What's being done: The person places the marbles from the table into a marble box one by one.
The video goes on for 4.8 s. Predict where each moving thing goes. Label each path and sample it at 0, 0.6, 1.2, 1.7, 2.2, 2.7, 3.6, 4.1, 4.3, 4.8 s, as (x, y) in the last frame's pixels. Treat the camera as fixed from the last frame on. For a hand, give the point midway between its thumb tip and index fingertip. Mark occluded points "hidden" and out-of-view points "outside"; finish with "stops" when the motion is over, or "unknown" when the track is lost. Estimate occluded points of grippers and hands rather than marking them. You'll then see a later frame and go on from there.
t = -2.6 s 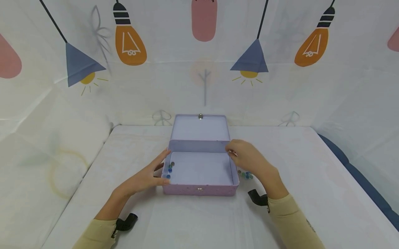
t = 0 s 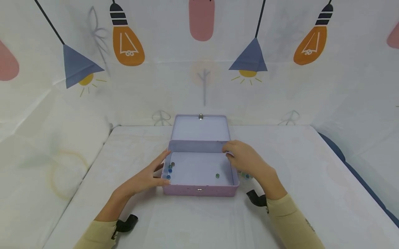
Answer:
brown glass marble: (239, 171) (239, 171) (239, 171) (239, 171) hidden hidden (220, 159) hidden hidden hidden
right hand: (227, 156) (243, 158) (245, 169) (239, 172) (241, 168) (241, 156) (220, 163) (218, 170) (218, 172) (220, 173)

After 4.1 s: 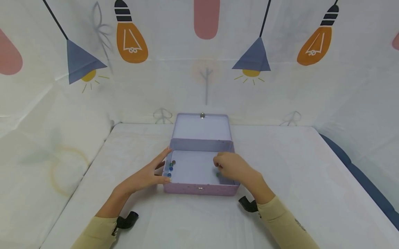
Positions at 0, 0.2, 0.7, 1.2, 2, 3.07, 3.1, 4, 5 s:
right hand: (219, 169) (219, 171) (221, 172) (220, 172) (230, 155) (244, 157) (245, 158) (244, 173) (244, 160)

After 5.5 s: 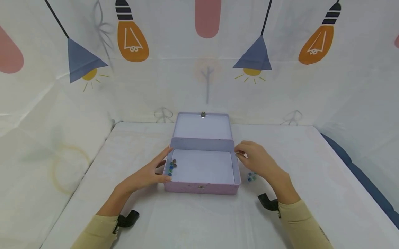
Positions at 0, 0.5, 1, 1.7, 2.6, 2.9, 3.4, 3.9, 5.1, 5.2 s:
green glass marble: hidden hidden hidden (220, 168) (220, 171) (177, 161) stops
right hand: (237, 156) (231, 158) (222, 166) (219, 173) (220, 175) (219, 174) (218, 171) (225, 162) (250, 167) (252, 169)

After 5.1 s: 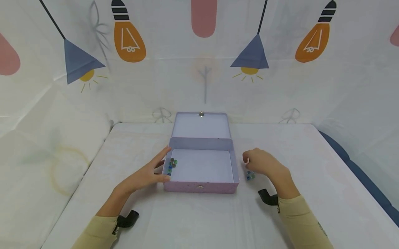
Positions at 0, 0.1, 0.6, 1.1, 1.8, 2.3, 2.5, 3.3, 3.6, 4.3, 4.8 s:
blue glass marble: (249, 173) (249, 173) (249, 173) hidden hidden hidden (243, 152) (230, 152) (222, 156) (217, 163) (217, 166)
right hand: (248, 166) (250, 168) (253, 171) (248, 175) (246, 164) (242, 159) (241, 157) (230, 156) (221, 161) (216, 168) (217, 169)

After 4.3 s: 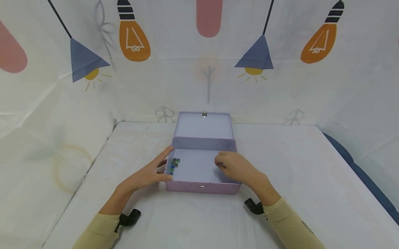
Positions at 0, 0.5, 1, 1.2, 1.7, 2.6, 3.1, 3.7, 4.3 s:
blue glass marble: (220, 164) (220, 167) (221, 169) (176, 171) stops
right hand: (219, 169) (220, 170) (221, 171) (220, 169) (222, 164) (238, 152) (250, 166) (256, 177) (256, 179)

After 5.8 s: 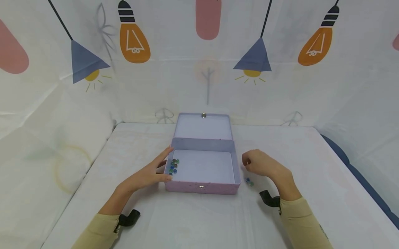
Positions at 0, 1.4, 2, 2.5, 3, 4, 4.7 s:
dark blue glass marble: hidden (229, 152) (221, 161) (218, 168) (213, 169) (198, 174) (198, 174)
right hand: (249, 168) (228, 155) (220, 165) (222, 171) (223, 171) (222, 160) (233, 153)

